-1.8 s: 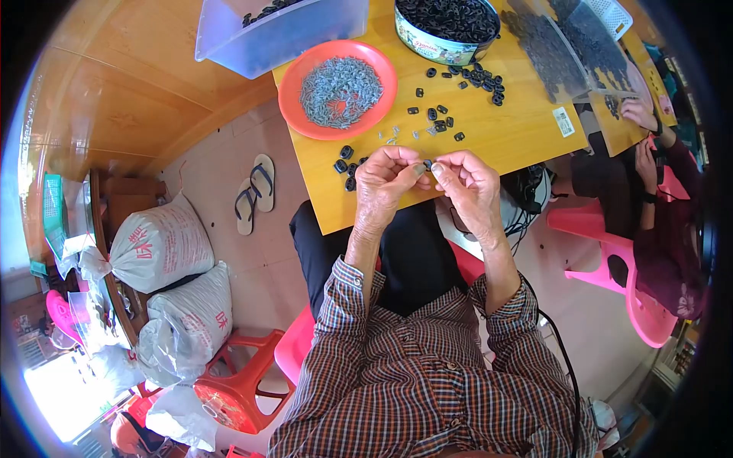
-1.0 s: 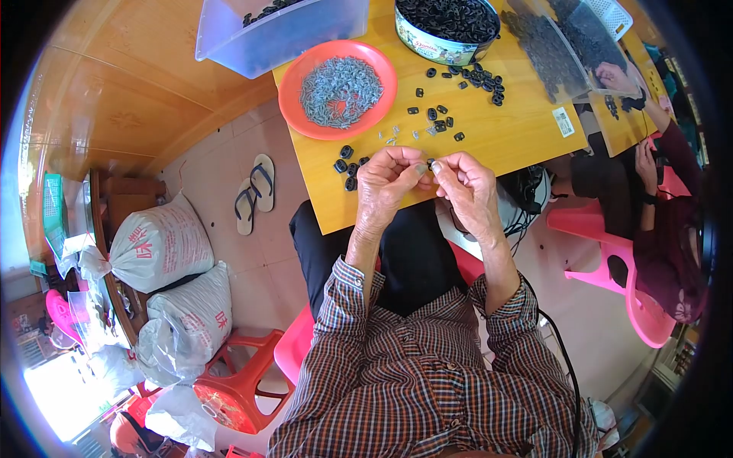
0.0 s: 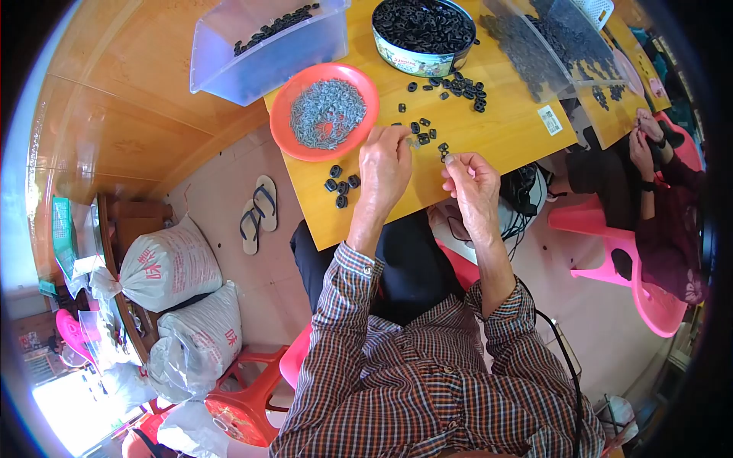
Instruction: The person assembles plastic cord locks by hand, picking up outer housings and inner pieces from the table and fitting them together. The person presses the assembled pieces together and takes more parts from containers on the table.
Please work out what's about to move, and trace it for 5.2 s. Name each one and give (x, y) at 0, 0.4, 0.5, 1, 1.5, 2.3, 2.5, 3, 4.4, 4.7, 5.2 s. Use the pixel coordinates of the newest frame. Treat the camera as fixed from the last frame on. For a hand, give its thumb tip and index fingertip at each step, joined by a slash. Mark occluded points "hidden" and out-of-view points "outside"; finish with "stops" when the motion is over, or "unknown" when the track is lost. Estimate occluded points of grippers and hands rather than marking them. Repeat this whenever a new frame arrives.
black cord lock inner piece: (444, 157) (446, 156) (446, 156) (444, 156) (437, 159) (426, 164) (424, 164) (423, 165) (421, 169) stops
black cord lock housing: (415, 127) (413, 135) (412, 137) (409, 148) (400, 161) (404, 163) (406, 165) (407, 165) (413, 168) stops
left hand: (402, 142)/(406, 133) (406, 131)/(413, 120) (406, 131)/(410, 122) (406, 158)/(406, 139) (393, 170)/(397, 151) (405, 174)/(402, 152) (408, 177)/(404, 155) (409, 176)/(405, 155) (412, 178)/(411, 158) (412, 179)/(412, 159) (413, 183)/(413, 164)
right hand: (450, 158)/(448, 166) (452, 157)/(449, 164) (452, 157)/(448, 164) (450, 157)/(446, 165) (443, 159)/(439, 168) (432, 166)/(431, 173) (429, 167)/(429, 174) (429, 168)/(427, 173) (425, 171)/(426, 176) stops

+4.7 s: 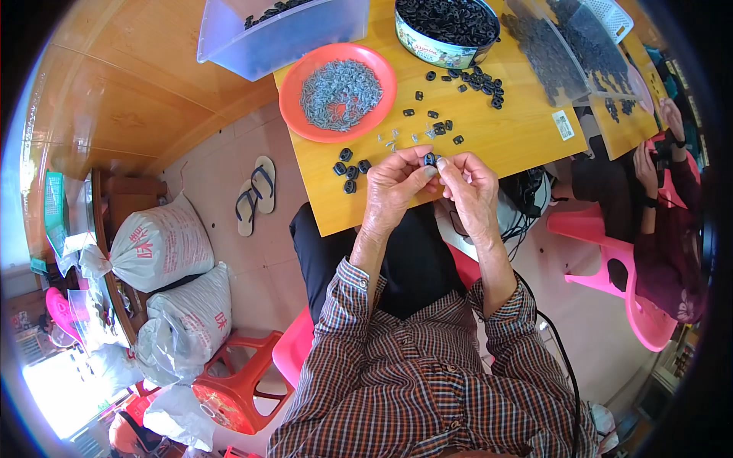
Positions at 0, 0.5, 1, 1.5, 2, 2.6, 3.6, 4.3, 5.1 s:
black cord lock housing: (429, 159) (429, 163) (431, 170) (432, 176) (428, 174) (362, 167) stops
black cord lock inner piece: (458, 140) (458, 140) (458, 140) (458, 140) (458, 140) (458, 140) (455, 143) (434, 166) (442, 159)
left hand: (428, 169)/(429, 148) (428, 173)/(430, 154) (428, 178)/(432, 162) (432, 185)/(436, 170) (428, 187)/(430, 168) (358, 183)/(346, 171) (349, 182)/(341, 171) (422, 175)/(424, 169) (423, 147)/(421, 144)
right hand: (443, 161)/(444, 169) (443, 165)/(442, 172) (443, 169)/(442, 175) (440, 177)/(442, 183) (438, 174)/(436, 182) (432, 175)/(432, 179) (462, 148)/(463, 137) (442, 166)/(440, 170) (448, 161)/(445, 165)

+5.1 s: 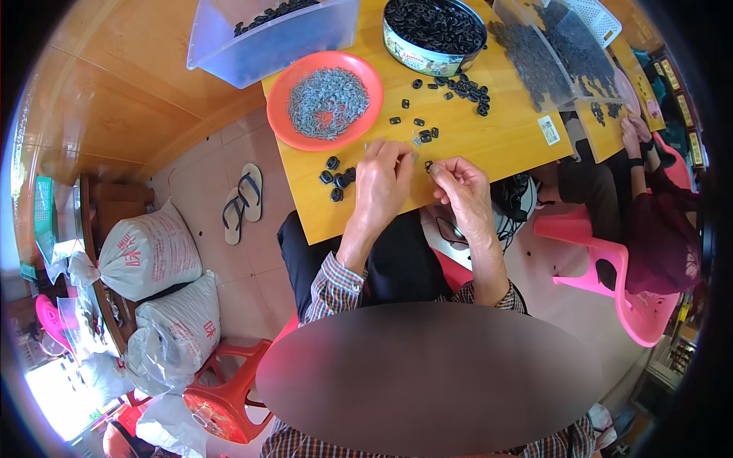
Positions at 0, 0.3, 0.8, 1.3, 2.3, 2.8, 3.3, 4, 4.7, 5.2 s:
black cord lock inner piece: (428, 166) (434, 162) (435, 162) (437, 161) (421, 168) (417, 170) (416, 171) stops
left hand: (409, 155)/(407, 152) (405, 137)/(411, 127) (412, 135)/(411, 131) (405, 139)/(407, 134) (405, 173)/(403, 165) (404, 173)/(402, 166) stops
right hand: (434, 169)/(431, 172) (440, 165)/(437, 170) (440, 165)/(437, 170) (443, 164)/(440, 169) (427, 170)/(425, 177) (425, 171)/(421, 175) (422, 172)/(421, 175) (422, 177)/(420, 178) stops

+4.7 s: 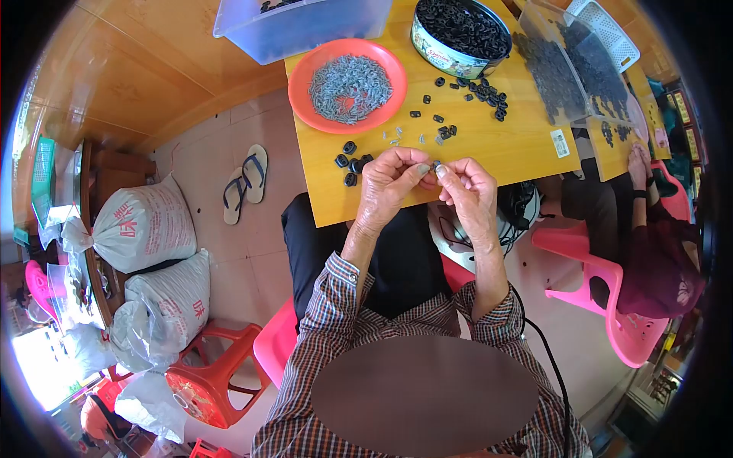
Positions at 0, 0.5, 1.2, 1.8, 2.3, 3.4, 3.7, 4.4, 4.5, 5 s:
black cord lock inner piece: (436, 165) (435, 168) (439, 160) (432, 161) (433, 161) (433, 162) (443, 159) (479, 150) (486, 148) (507, 147)
small metal spring: (432, 167) (431, 169) (431, 163) hidden hidden hidden hidden hidden hidden (500, 143)
left hand: (423, 166)/(425, 158) (424, 167)/(425, 162) (417, 160)/(422, 153) (420, 160)/(425, 165) (423, 162)/(426, 166) (426, 162)/(427, 166) (425, 160)/(430, 163) (459, 118)/(457, 113) (470, 113)/(470, 108) (515, 120)/(516, 104)
right hand: (442, 170)/(441, 172) (440, 172)/(443, 177) (445, 165)/(443, 173) (438, 165)/(437, 172) (438, 166)/(436, 174) (439, 165)/(439, 174) (447, 163)/(446, 172) (484, 154)/(479, 161) (491, 153)/(484, 160) (512, 154)/(505, 160)

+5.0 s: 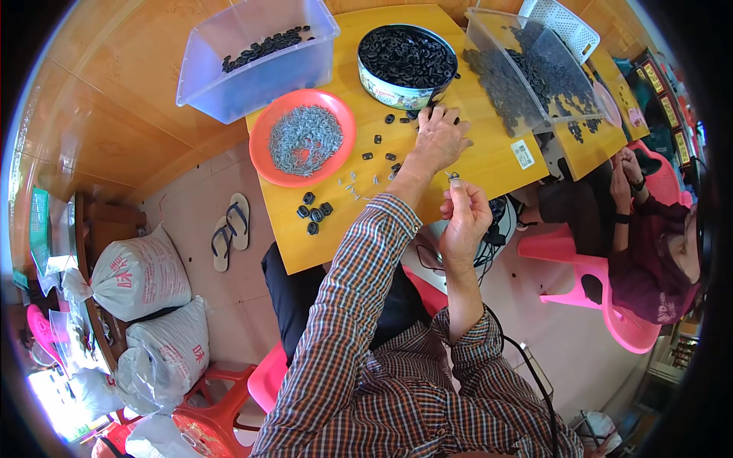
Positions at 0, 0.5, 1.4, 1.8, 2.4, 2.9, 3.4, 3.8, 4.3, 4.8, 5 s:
black cord lock inner piece: (454, 176) (446, 179) (442, 179) (440, 179) (411, 190) (406, 190) (405, 191) (399, 200) stops
small metal spring: (447, 173) (438, 176) (435, 176) (434, 177) (403, 188) hidden hidden hidden hidden hidden hidden
bunch of black cord lock housings: (444, 119) (395, 142) (395, 147) stops
left hand: (468, 142)/(468, 126) (422, 166)/(419, 154) (404, 167)/(408, 156) (402, 168)/(405, 156) (392, 211)/(393, 189) (389, 214)/(392, 194) (393, 220)/(395, 195) (387, 215)/(388, 191) unknown

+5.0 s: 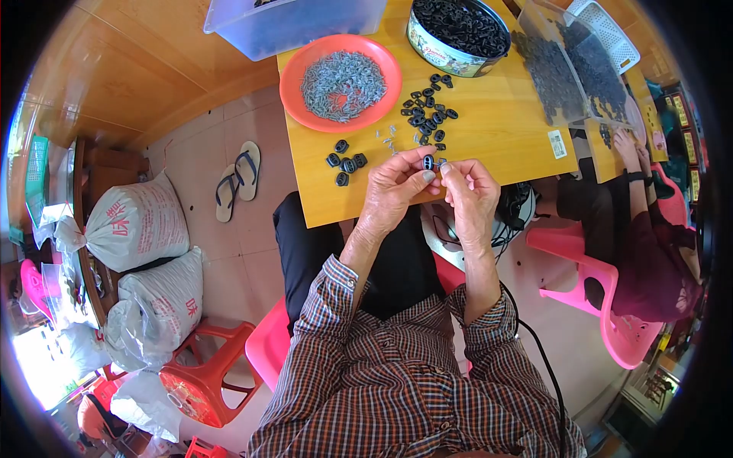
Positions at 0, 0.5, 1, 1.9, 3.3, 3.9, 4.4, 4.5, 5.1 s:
left hand: (429, 173)/(430, 147) (430, 174)/(432, 150) (430, 176)/(432, 151) (432, 179)/(436, 157) (430, 177)/(432, 157) (430, 176)/(432, 156) (432, 181)/(436, 162) (432, 184)/(437, 165) (430, 179)/(433, 158)

